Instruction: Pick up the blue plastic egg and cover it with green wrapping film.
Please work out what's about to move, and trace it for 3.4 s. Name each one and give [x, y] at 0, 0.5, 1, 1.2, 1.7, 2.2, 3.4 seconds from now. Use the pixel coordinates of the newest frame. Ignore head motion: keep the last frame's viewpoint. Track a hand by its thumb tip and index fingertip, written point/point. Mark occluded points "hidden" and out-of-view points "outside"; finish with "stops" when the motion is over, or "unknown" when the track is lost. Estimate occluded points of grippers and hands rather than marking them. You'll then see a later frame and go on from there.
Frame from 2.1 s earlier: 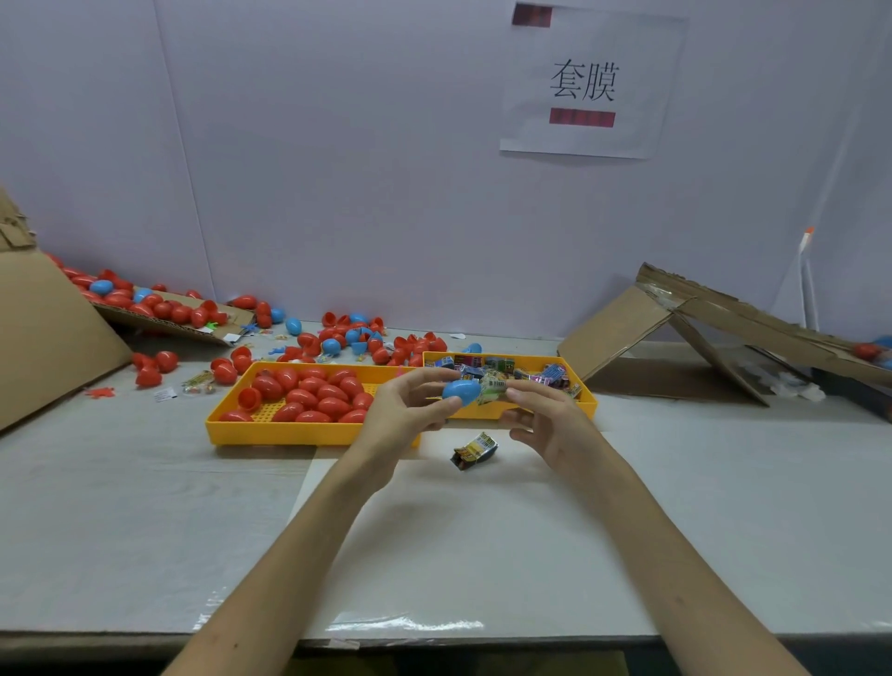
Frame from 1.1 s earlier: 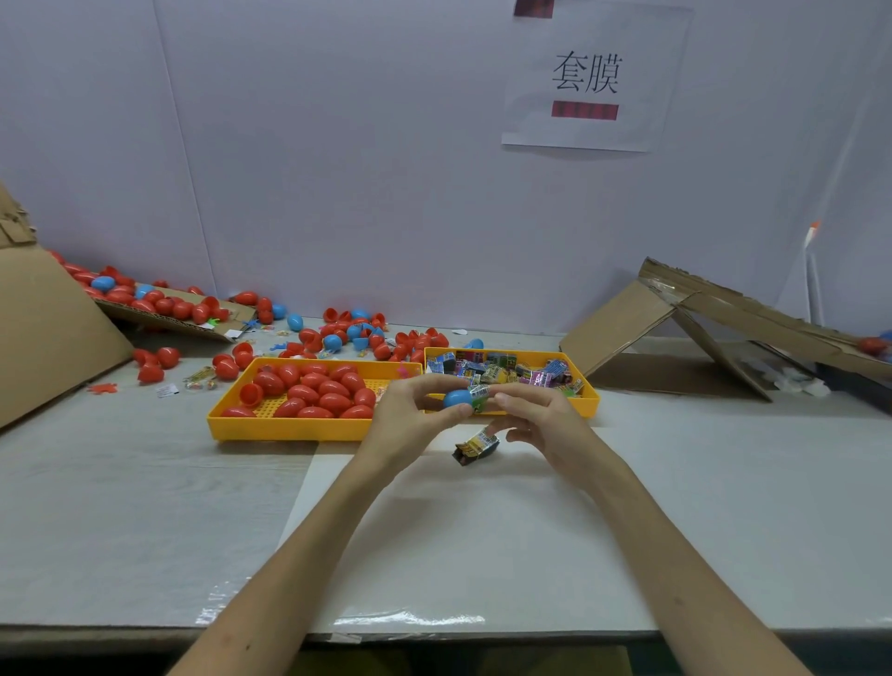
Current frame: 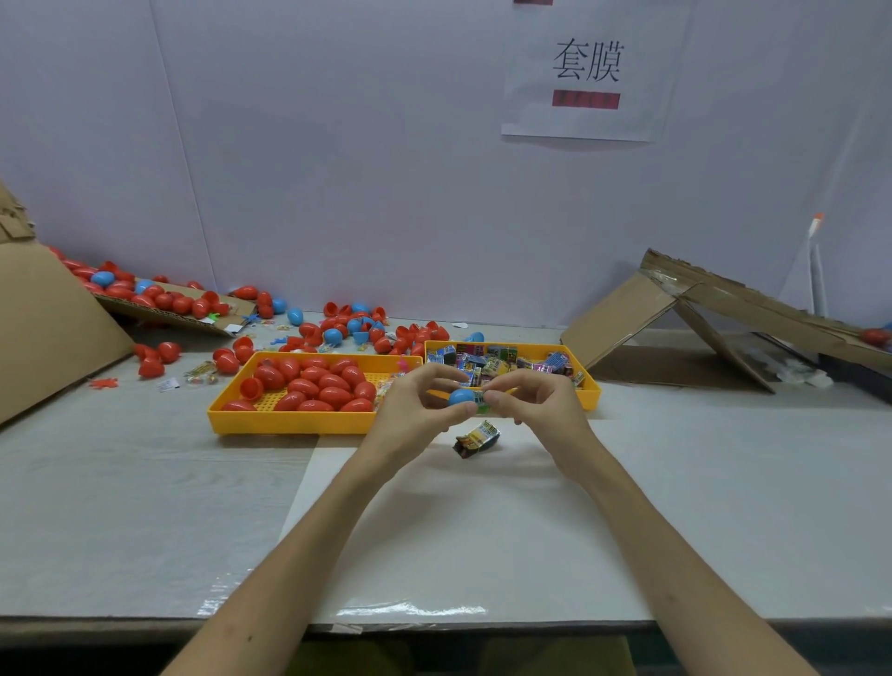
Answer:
blue plastic egg: [463, 399] [465, 399] [464, 405] [464, 405] [460, 382] [463, 379] [467, 374]
green wrapping film sleeve: [482, 403] [482, 402] [477, 404] [477, 403] [462, 366] [464, 367] [466, 360]
left hand: [476, 401]/[468, 377] [479, 399]/[471, 382] [481, 409]/[476, 390] [482, 410]/[475, 394] [456, 374]/[456, 367] [454, 365]/[461, 367] [456, 368]/[467, 366]
right hand: [483, 393]/[484, 389] [486, 390]/[485, 387] [481, 400]/[481, 393] [478, 400]/[478, 391] [456, 402]/[473, 375] [469, 394]/[475, 376] [473, 392]/[483, 368]

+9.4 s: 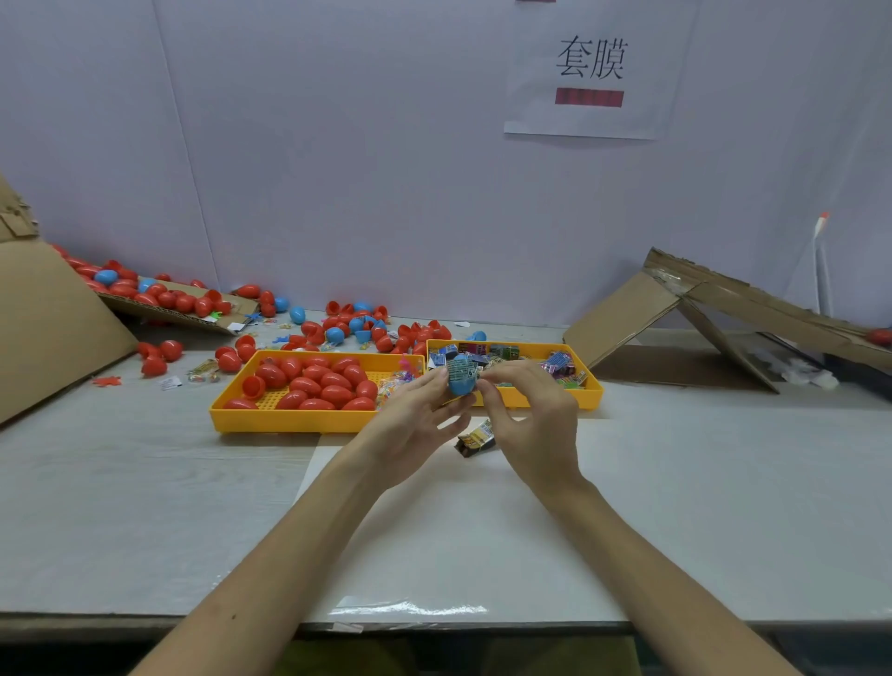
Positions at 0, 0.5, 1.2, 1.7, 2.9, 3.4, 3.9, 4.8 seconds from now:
blue plastic egg: [461, 376] [462, 381] [469, 386] [477, 386] [450, 363] [461, 377] [467, 379] [464, 372]
green wrapping film sleeve: [461, 371] [462, 371] [470, 375] [477, 375] [450, 356] [463, 369] stops
right hand: [487, 381]/[488, 375] [479, 386]/[480, 376] [489, 387]/[490, 390] [496, 386]/[500, 392] unknown

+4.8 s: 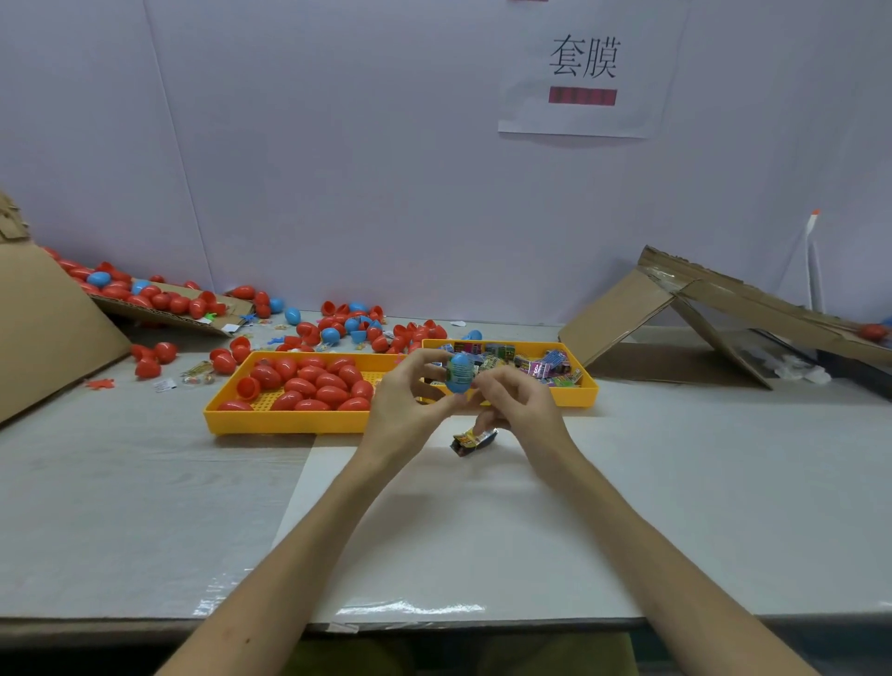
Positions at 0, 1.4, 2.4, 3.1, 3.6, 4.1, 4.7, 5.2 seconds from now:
blue plastic egg: [460, 371] [465, 376] [472, 381] [468, 380] [470, 379] [469, 380] [467, 380] [470, 388]
green wrapping film sleeve: [460, 375] [465, 376] [468, 385] [472, 378] [471, 377] [469, 379] [470, 379] [473, 388]
left hand: [471, 392]/[455, 354] [458, 381]/[468, 362] [466, 382]/[481, 366] [455, 370]/[467, 361] [460, 370]/[468, 358] [462, 373]/[468, 357] [465, 378]/[464, 363] [472, 385]/[469, 372]
right hand: [475, 376]/[470, 389] [481, 377]/[477, 358] [479, 380]/[476, 366] [483, 378]/[478, 366] [478, 380]/[474, 367] [475, 382]/[481, 366] [479, 388]/[480, 384] [486, 389]/[480, 390]

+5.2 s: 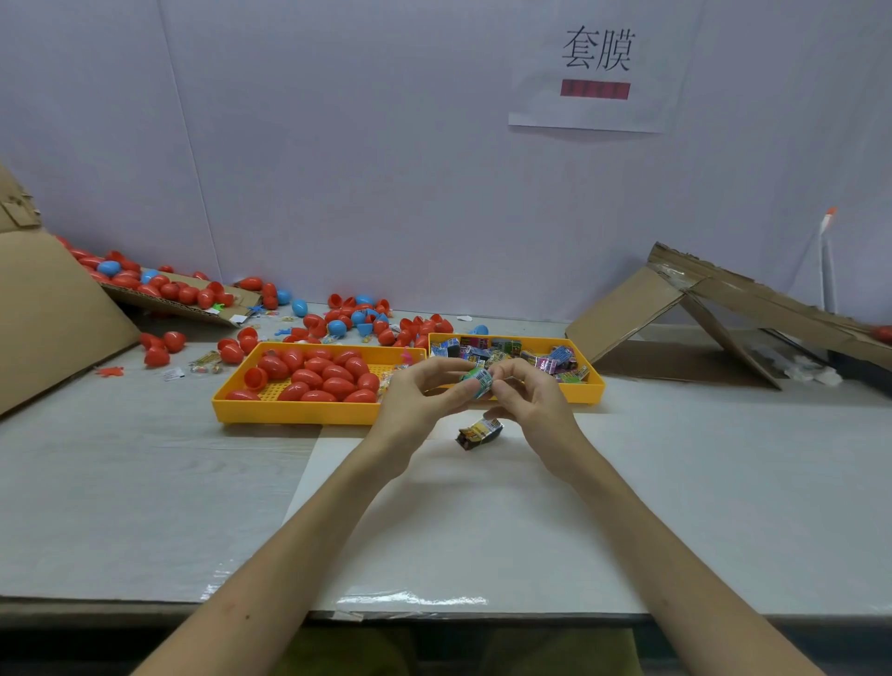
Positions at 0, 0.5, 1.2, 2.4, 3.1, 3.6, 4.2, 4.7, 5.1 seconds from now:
blue plastic egg: [477, 382] [479, 381] [475, 378] [471, 378] [466, 392] [472, 393] [477, 386] [488, 378] [509, 372]
green wrapping film sleeve: [479, 382] [482, 380] [478, 376] [473, 375] [468, 388] [476, 389] [481, 385] [494, 378] [509, 369]
left hand: [479, 379]/[476, 366] [477, 382]/[479, 362] [464, 361]/[473, 365] [480, 381]/[476, 357] [484, 404]/[478, 369] [492, 412]/[488, 373] [492, 399]/[481, 367] [493, 411]/[487, 354] [474, 441]/[494, 402]
right hand: [493, 383]/[487, 384] [495, 381]/[488, 387] [480, 384]/[484, 362] [490, 367]/[484, 362] [481, 389]/[481, 385] [489, 386]/[480, 390] [486, 377]/[480, 368] [499, 365]/[493, 372] [519, 371]/[519, 368]

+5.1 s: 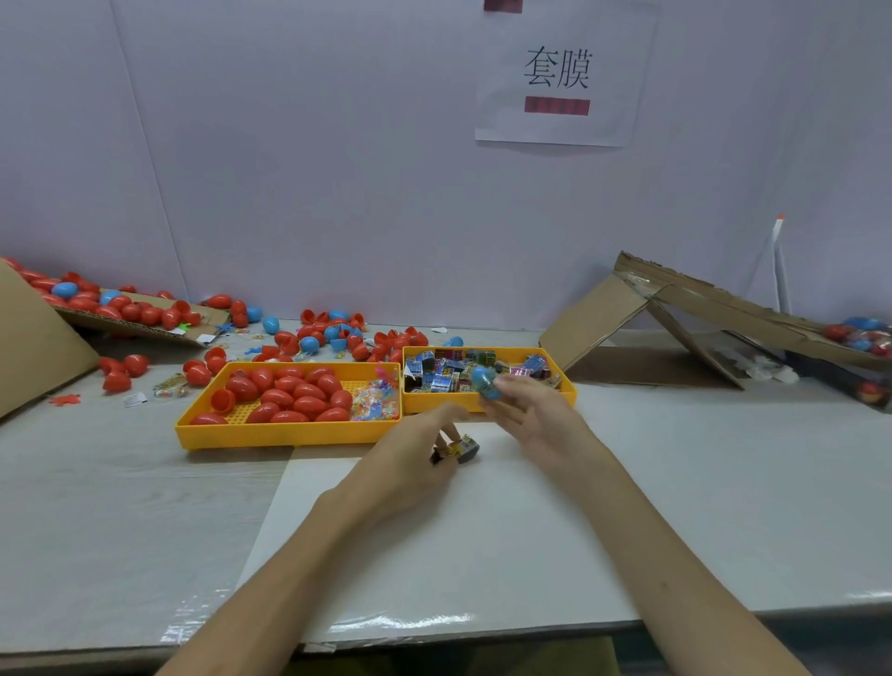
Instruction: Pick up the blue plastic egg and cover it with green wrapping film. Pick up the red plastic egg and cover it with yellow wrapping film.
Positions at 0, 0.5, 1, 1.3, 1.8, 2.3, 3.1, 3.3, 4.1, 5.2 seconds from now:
blue plastic egg: [484, 383] [664, 279] hidden hidden hidden hidden hidden hidden hidden hidden
green wrapping film sleeve: [484, 381] [664, 279] hidden hidden hidden hidden hidden hidden hidden hidden
yellow wrapping film sleeve: hidden hidden hidden [462, 441] [473, 403] [493, 392] [507, 408] [505, 403] [470, 394] [462, 404]
red plastic egg: [332, 415] [332, 415] [332, 415] [332, 415] [332, 415] [361, 414] [412, 413] [420, 410] [442, 397] [446, 410]
left hand: [451, 454]/[470, 414] [453, 451]/[467, 413] [450, 450]/[461, 413] [453, 451]/[461, 413] [451, 415]/[448, 399] [360, 402]/[350, 371] [411, 361]/[436, 376] [427, 364]/[446, 395] [445, 406]/[445, 378] [458, 405]/[457, 385]
right hand: [493, 382]/[493, 379] [613, 293]/[604, 298] [458, 423]/[479, 430] [463, 434]/[473, 441] [488, 397]/[497, 394] [494, 380]/[490, 377] [489, 390]/[484, 383] [493, 394]/[488, 383] [492, 385]/[480, 376] [467, 396]/[465, 391]

